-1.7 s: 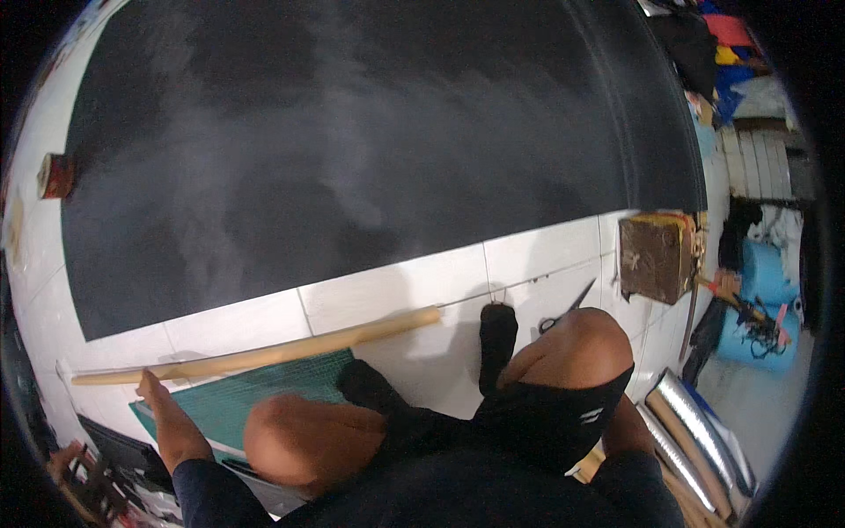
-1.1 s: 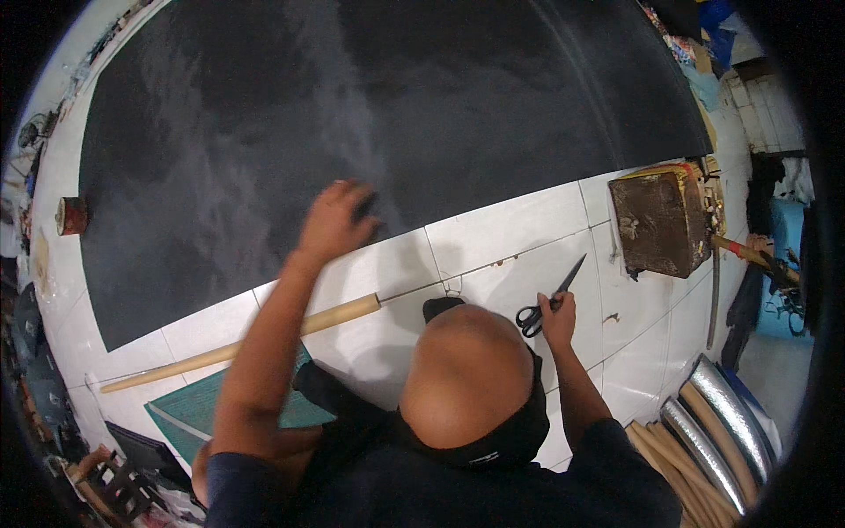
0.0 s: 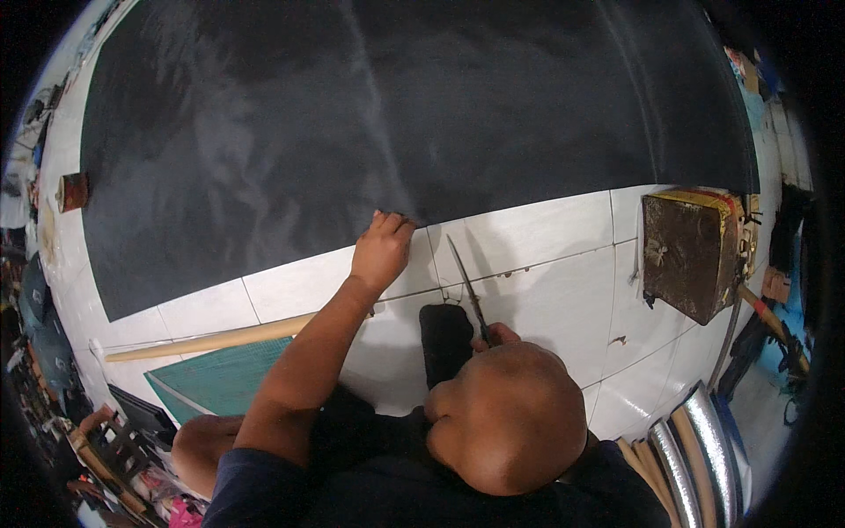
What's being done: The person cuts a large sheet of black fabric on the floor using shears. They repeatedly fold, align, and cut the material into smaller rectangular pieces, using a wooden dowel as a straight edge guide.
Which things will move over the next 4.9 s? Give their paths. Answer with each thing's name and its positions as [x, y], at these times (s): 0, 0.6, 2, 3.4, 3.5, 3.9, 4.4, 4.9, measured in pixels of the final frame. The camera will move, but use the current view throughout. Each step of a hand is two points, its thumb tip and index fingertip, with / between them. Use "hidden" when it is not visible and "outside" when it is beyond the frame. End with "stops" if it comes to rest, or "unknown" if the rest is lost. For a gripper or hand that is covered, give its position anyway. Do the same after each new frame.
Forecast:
black-handled shears: [474, 298] [449, 273] [436, 247] [418, 164] [415, 163] [401, 115] [387, 60] [379, 33]
large black fabric sheet: [456, 106] [457, 96] [448, 84] [460, 54] [463, 56] [466, 71] [468, 63] [473, 44]
left hand: [407, 236]/[413, 224] [420, 229]/[417, 220] [417, 231]/[416, 225] [414, 265]/[415, 229] [414, 265]/[415, 229] [415, 271]/[415, 230] [418, 277]/[416, 235] [418, 280]/[417, 239]
right hand: [477, 361]/[488, 362] [441, 306]/[447, 313] [429, 273]/[439, 287] [405, 184]/[421, 210] [405, 185]/[422, 211] [391, 129]/[406, 156] [373, 74]/[392, 102] [362, 38]/[379, 60]

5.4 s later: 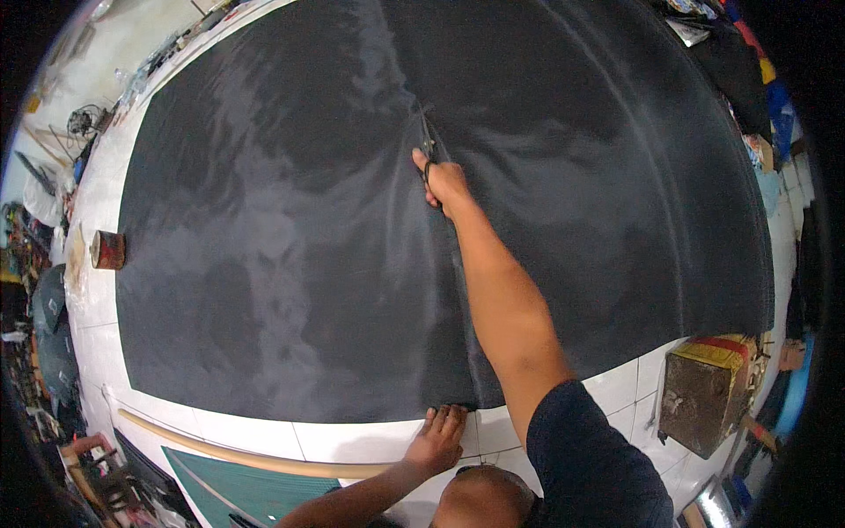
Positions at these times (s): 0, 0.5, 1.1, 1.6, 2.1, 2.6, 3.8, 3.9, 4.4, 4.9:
black-handled shears: [428, 149] [418, 126] [415, 89] [394, 35] [392, 10] outside outside outside [511, 151] [513, 109]
large black fabric sheet: [522, 191] [542, 169] stops
left hand: [458, 447]/[461, 412] [430, 221]/[398, 191] [442, 239]/[402, 207] [443, 248]/[403, 217] [383, 113]/[365, 105] [375, 66]/[358, 56] [380, 79]/[362, 70] unknown
right hand: [414, 155]/[427, 182] [410, 147]/[421, 171] [418, 151]/[427, 178] [398, 90]/[411, 110] [393, 57]/[404, 74] [391, 45]/[399, 61] outside outside [516, 185]/[541, 165] [509, 171]/[536, 161]

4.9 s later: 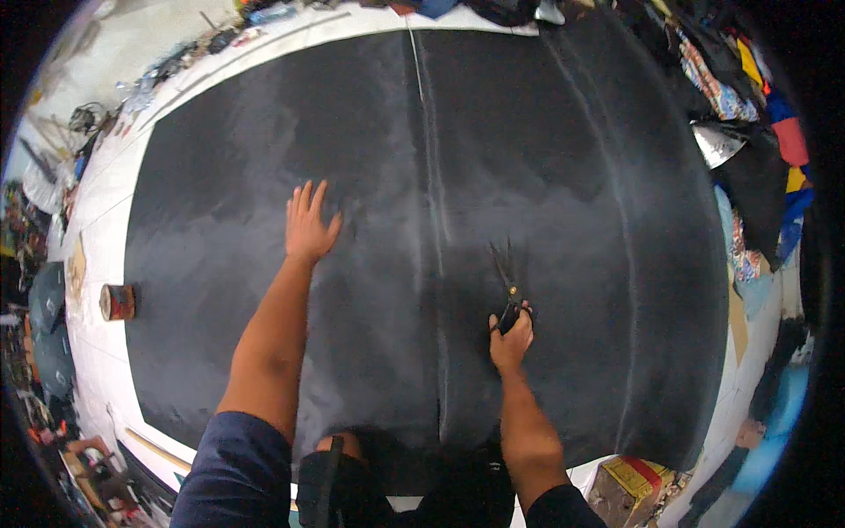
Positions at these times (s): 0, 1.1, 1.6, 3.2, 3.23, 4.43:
black-handled shears: [511, 296] [526, 503] [523, 518] stops
large black fabric sheet: [574, 231] [574, 231] [569, 365] hidden hidden hidden
left hand: [330, 216]/[314, 183] [268, 521]/[255, 507] outside outside outside unknown
right hand: [496, 323]/[522, 313] [491, 498]/[499, 495] [474, 459]/[490, 446] unknown

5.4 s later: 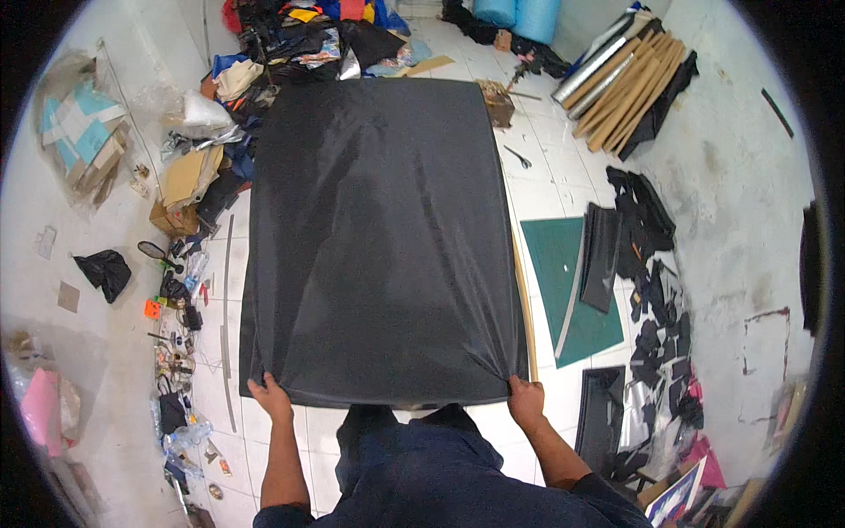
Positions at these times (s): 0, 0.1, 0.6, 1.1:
large black fabric sheet: [383, 238] [393, 253] [400, 306] [378, 318]
left hand: [265, 374]/[253, 375] [266, 405]/[252, 404] [299, 449]/[296, 450] [338, 395]/[338, 396]
right hand: [515, 389]/[513, 386] [515, 418]/[513, 416] [503, 459]/[501, 449] [488, 394]/[487, 383]

